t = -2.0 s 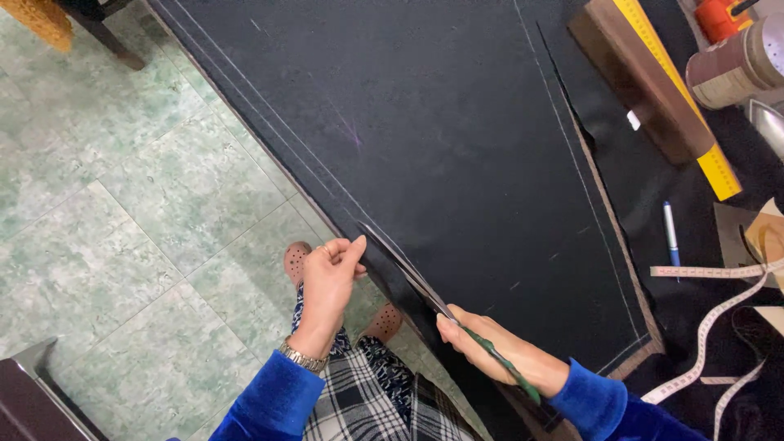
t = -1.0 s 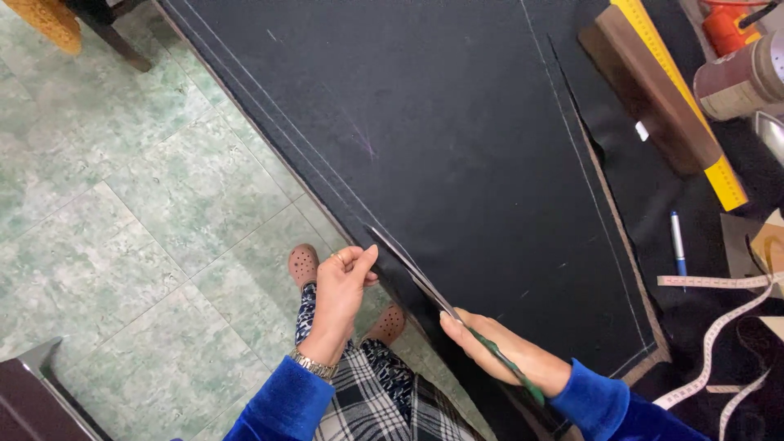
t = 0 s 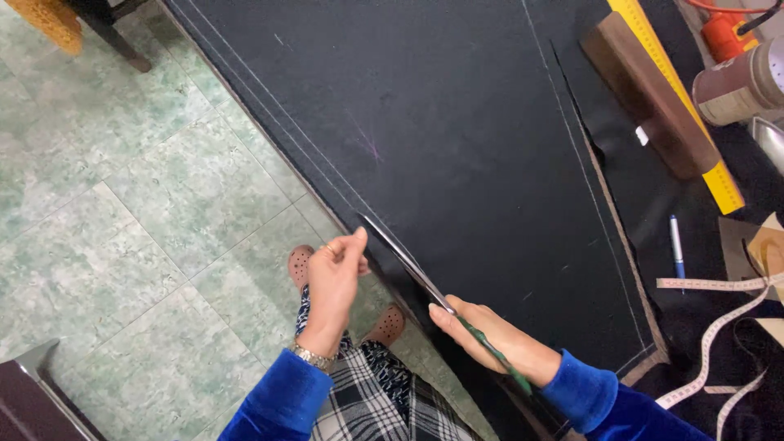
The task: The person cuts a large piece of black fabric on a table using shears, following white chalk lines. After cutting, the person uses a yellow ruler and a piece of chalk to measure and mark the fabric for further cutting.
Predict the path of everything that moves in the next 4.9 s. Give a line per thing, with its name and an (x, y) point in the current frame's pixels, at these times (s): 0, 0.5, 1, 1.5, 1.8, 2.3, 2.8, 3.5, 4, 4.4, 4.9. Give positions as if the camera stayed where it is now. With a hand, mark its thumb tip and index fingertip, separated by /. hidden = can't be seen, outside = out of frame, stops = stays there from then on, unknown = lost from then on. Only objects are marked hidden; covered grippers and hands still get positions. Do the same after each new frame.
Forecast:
green-handled tailor's shears: (445, 304) (433, 288) (432, 287) (426, 277) (422, 273) (421, 271) (417, 265) (404, 257) (412, 259) (406, 262) (414, 269)
left hand: (362, 232)/(369, 248) (357, 221)/(357, 232) (357, 222)/(355, 233) (359, 225)/(361, 236) (361, 226)/(359, 236) (353, 219)/(355, 228) (337, 194)/(335, 208) (337, 199)/(336, 213) (339, 199)/(337, 215) (450, 325)/(454, 341) (477, 325)/(484, 348)
right hand: (433, 310)/(454, 329) (424, 295)/(439, 318) (421, 287)/(442, 313) (413, 279)/(401, 297) (412, 275)/(422, 300) (406, 275)/(424, 300) (405, 269)/(426, 291) (393, 258)/(414, 285) (402, 262)/(416, 288) (389, 266)/(418, 292) (395, 277)/(424, 297)

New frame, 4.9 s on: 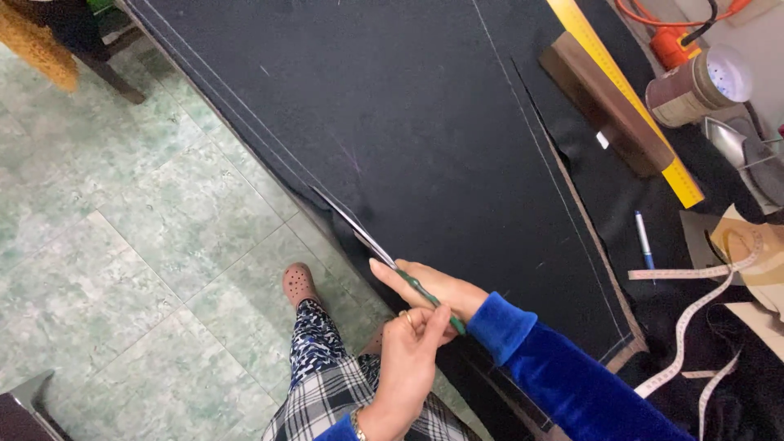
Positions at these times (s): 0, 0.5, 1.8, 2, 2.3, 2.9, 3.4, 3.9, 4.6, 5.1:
green-handled tailor's shears: (388, 261) (395, 259) (518, 238) (497, 238) (505, 259) (582, 328) (601, 354) (575, 311) (450, 299) (416, 283)
left hand: (447, 308)/(456, 330) (446, 298)/(466, 319) (382, 175)/(370, 132) (394, 194)/(386, 151) (393, 197)/(386, 153) (500, 316)/(516, 267) (524, 354)/(540, 304) (469, 272)/(474, 229) (291, 208)/(297, 210) (302, 211)/(312, 224)
right hand: (370, 270)/(400, 288) (369, 274)/(411, 288) (503, 256)/(513, 256) (487, 259)/(501, 254) (496, 277)/(507, 275) (565, 342)/(574, 342) (584, 363)/(587, 366) (554, 327)/(572, 337) (446, 302)/(452, 330) (412, 283)/(418, 314)

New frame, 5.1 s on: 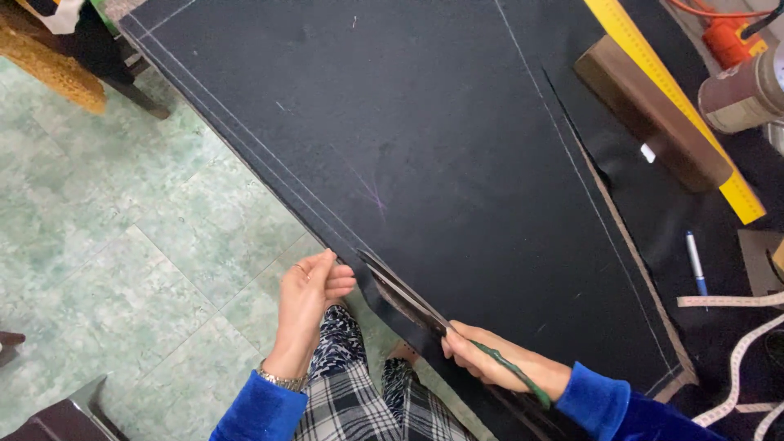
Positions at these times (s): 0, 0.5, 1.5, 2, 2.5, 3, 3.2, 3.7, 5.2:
green-handled tailor's shears: (451, 328) (443, 323) (420, 299) (411, 294) (409, 293) (406, 292) (397, 283) (395, 281) (391, 274)
left hand: (330, 251)/(340, 262) (315, 249)/(327, 251) (352, 251)/(345, 275) (352, 253)/(345, 270) (352, 252)/(346, 269) (337, 240)/(335, 252) (336, 239)/(332, 254) (337, 240)/(332, 251) (319, 219)/(322, 230)
right hand: (447, 330)/(454, 361) (441, 333)/(442, 354) (416, 305)/(428, 331) (407, 297)/(422, 320) (402, 295)/(421, 320) (400, 291)/(416, 321) (387, 285)/(408, 311) (385, 284)/(401, 310) (381, 276)/(391, 287)

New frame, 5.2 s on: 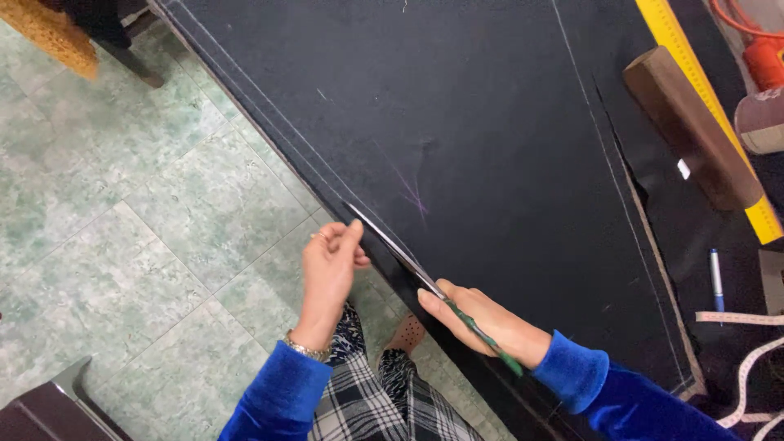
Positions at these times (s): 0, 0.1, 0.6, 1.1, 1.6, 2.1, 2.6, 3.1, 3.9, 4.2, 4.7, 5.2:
green-handled tailor's shears: (432, 287) (434, 286) (426, 272) (423, 266) (421, 263) (409, 250) (404, 250) (400, 247) (385, 237) (389, 240) (372, 221) (376, 226)
left hand: (357, 224)/(356, 235) (347, 215)/(344, 225) (351, 219)/(343, 233) (353, 219)/(343, 233) (351, 215)/(344, 226) (339, 203)/(334, 213) (338, 203)/(332, 215) (326, 188)/(321, 201) (322, 185)/(315, 198) (320, 179)/(318, 197) (315, 178)/(307, 191) (315, 179)/(304, 193)
right hand: (426, 291)/(428, 299) (423, 297)/(444, 314) (414, 278)/(426, 302) (413, 266)/(431, 296) (409, 266)/(432, 288) (399, 251)/(398, 279) (392, 249)/(422, 276) (383, 255)/(395, 279) (372, 239)/(397, 265) (377, 243)/(399, 264) (360, 224)/(376, 253) (363, 226)/(386, 254)

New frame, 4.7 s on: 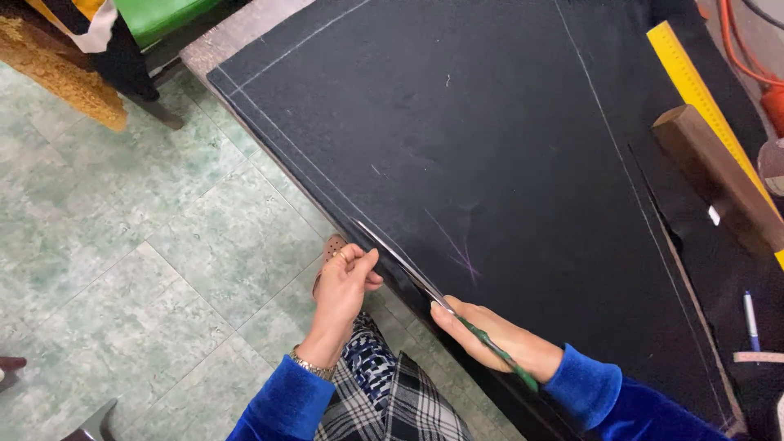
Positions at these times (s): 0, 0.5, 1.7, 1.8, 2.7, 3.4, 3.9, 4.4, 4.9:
green-handled tailor's shears: (443, 304) (442, 302) (432, 287) (427, 282) (425, 281) (410, 261) (409, 265) (403, 257) (484, 316)
left hand: (374, 251)/(367, 263) (373, 251)/(364, 265) (357, 234)/(353, 243) (358, 233)/(354, 243) (358, 234)/(352, 245) (341, 214)/(340, 227) (340, 213)/(341, 222) (338, 214)/(337, 223) (294, 174)/(282, 148)
right hand: (435, 310)/(447, 333) (430, 304)/(452, 329) (418, 292)/(433, 318) (415, 290)/(434, 312) (409, 289)/(432, 302) (400, 265)/(402, 289) (394, 265)/(422, 293) (387, 260)/(374, 272) (506, 331)/(473, 315)

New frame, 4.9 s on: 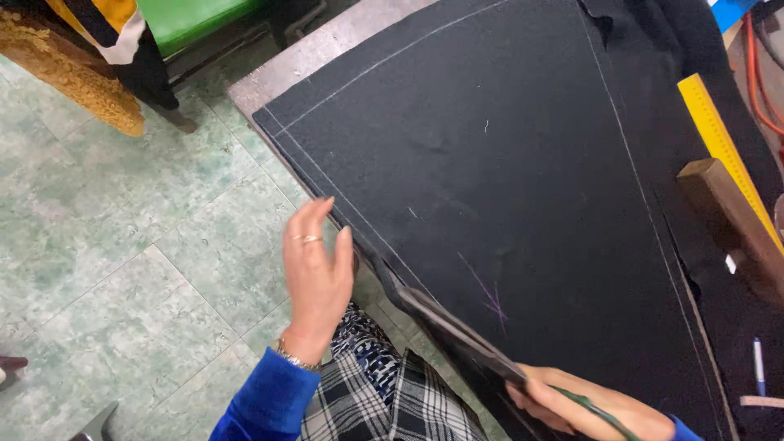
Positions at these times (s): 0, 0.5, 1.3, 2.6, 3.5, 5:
green-handled tailor's shears: (521, 375) (545, 342) (494, 358) (437, 305) (432, 306) (417, 284)
left hand: (342, 230)/(331, 203) (447, 265)/(441, 211) (349, 248)/(353, 246) (370, 255)/(369, 269) (358, 239)/(356, 250) (354, 236)/(353, 246)
right hand: (545, 394)/(508, 371) (547, 336)/(515, 356) (497, 370)/(500, 394) (433, 311)/(446, 334) (419, 307)/(437, 334) (406, 283)/(431, 314)

